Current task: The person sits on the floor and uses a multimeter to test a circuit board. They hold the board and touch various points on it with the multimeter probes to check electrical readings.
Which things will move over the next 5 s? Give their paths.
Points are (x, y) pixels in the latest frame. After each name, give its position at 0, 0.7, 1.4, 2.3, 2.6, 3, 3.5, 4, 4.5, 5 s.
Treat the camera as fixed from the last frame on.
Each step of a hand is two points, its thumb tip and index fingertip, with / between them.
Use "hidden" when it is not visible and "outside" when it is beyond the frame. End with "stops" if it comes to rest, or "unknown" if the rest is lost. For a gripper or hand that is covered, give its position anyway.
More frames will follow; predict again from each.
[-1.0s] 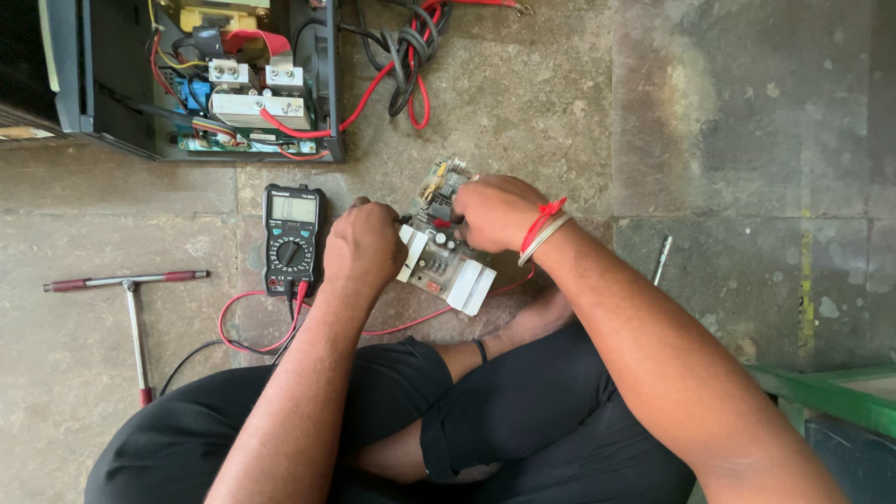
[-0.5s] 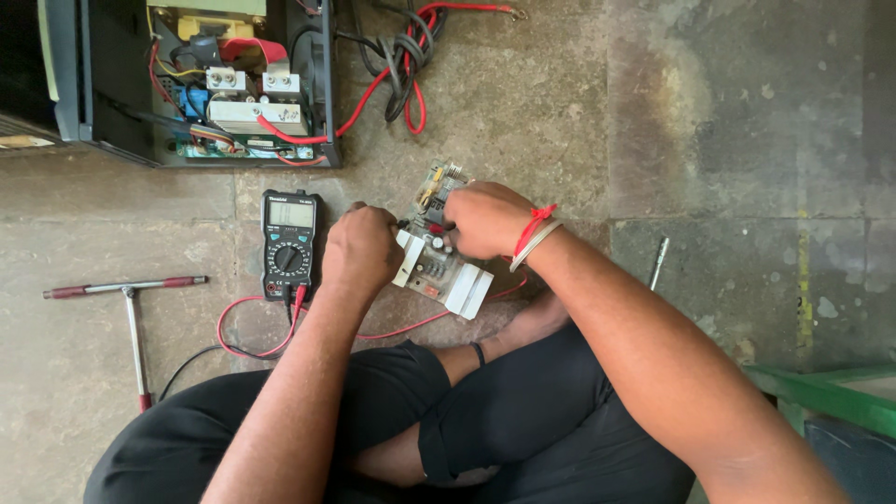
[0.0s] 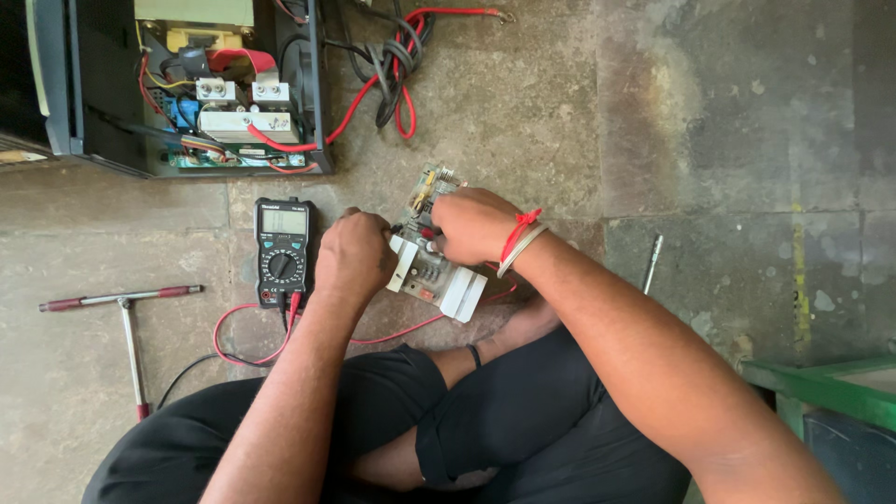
red multimeter probe: (428, 232) (406, 174) (364, 155) (396, 232) stops
black multimeter probe: (396, 228) (408, 193) (433, 158) (442, 222) stops
left hand: (384, 234)/(385, 234) (395, 193)/(404, 196) (371, 178)/(380, 188) (381, 232)/(383, 236) (381, 232)/(382, 237) (383, 232)/(383, 240) (383, 233)/(381, 242) (384, 241)/(383, 251) stops
right hand: (442, 247)/(455, 239) (423, 199)/(427, 182) (428, 178)/(449, 203) (442, 238)/(456, 228) (440, 238)/(454, 226) (440, 239)/(453, 230) (441, 239)/(453, 232) (438, 242)/(450, 232) stops

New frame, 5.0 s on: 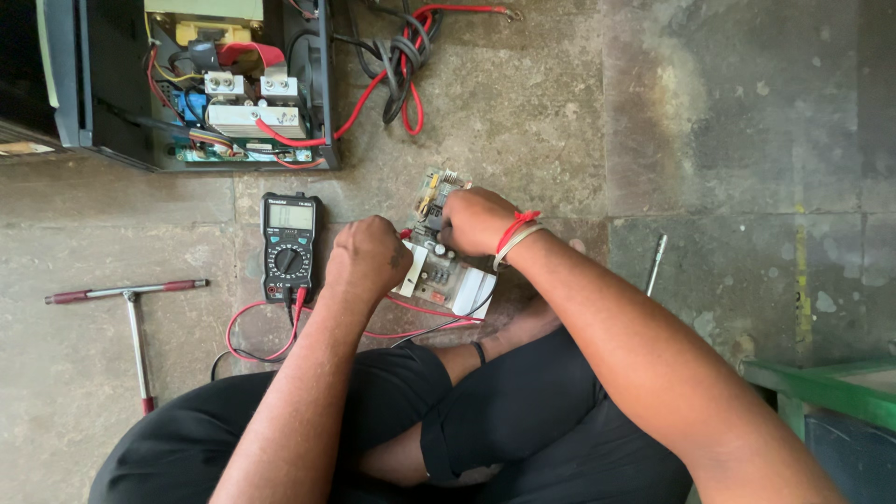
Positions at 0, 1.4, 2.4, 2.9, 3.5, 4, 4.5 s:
red multimeter probe: (403, 234) (405, 233) (406, 234) (402, 232) (404, 231) (406, 233) (405, 182)
black multimeter probe: (444, 223) (439, 220) (439, 222) (438, 219) (437, 219) (438, 218) (429, 187)
left hand: (390, 244)/(387, 251) (394, 245)/(391, 250) (395, 245)/(390, 248) (394, 243)/(391, 246) (393, 243)/(391, 245) (394, 244)/(391, 246) (389, 204)/(394, 197)
right hand: (445, 240)/(450, 234) (446, 239)/(451, 229) (442, 238)/(454, 231) (447, 236)/(455, 228) (449, 235)/(455, 229) (447, 235)/(455, 229) (438, 200)/(439, 188)

